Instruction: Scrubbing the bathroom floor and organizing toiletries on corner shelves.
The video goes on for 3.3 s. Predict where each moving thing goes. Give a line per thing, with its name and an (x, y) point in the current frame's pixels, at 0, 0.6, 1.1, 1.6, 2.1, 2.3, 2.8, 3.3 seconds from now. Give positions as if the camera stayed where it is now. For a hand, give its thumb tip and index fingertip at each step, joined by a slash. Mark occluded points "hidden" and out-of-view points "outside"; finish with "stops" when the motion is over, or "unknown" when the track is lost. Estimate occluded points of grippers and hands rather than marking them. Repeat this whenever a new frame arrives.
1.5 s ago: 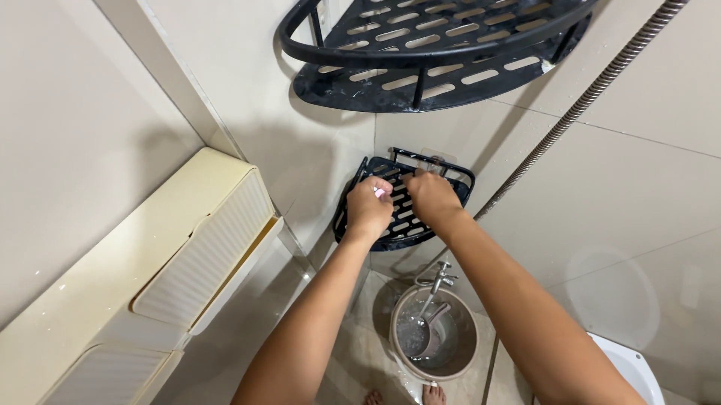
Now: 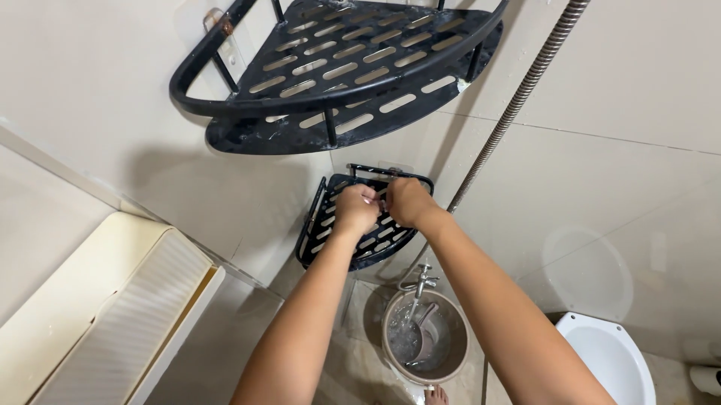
torn sachet scraps: (371, 200) (478, 261) outside outside outside outside outside hidden
left hand: (374, 202)/(376, 199) (467, 253)/(480, 242) outside outside outside outside outside outside
right hand: (393, 208)/(391, 205) (504, 259)/(500, 260) outside outside outside outside outside outside

